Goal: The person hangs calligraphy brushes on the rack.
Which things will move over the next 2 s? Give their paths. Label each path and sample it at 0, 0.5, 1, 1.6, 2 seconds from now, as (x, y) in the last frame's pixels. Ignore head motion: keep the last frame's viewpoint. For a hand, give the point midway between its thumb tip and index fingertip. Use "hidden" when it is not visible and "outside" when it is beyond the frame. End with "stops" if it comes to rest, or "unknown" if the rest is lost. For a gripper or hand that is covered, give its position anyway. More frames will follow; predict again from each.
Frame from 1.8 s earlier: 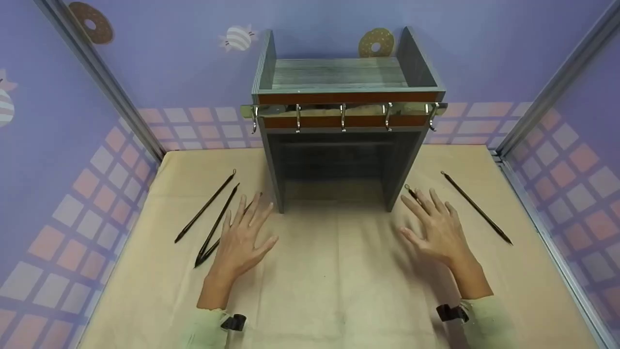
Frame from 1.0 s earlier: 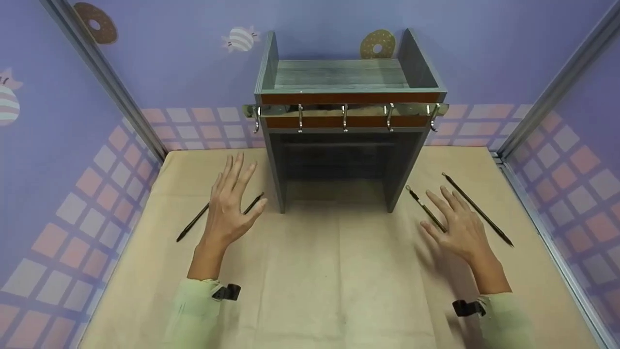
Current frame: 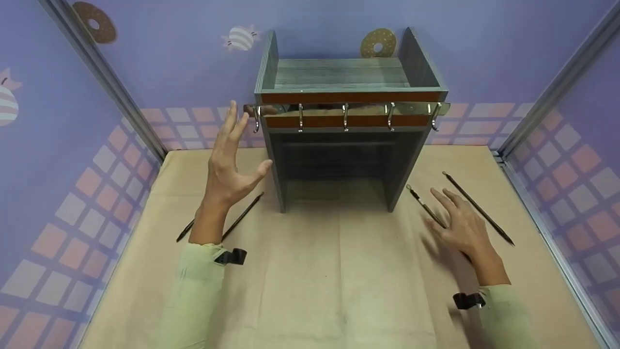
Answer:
left hand: (256, 134) (261, 118) (261, 110) (265, 105) (265, 107)

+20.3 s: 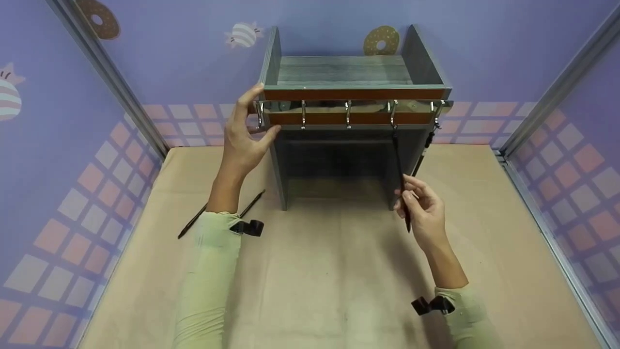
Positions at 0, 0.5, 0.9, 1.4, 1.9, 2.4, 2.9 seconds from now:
dark brown calligraphy brush: (401, 179) (400, 178) (397, 178) (390, 176) (382, 168) stops
right hand: (398, 180) (397, 178) (393, 178) (384, 181) (381, 180) (383, 181) (399, 182)

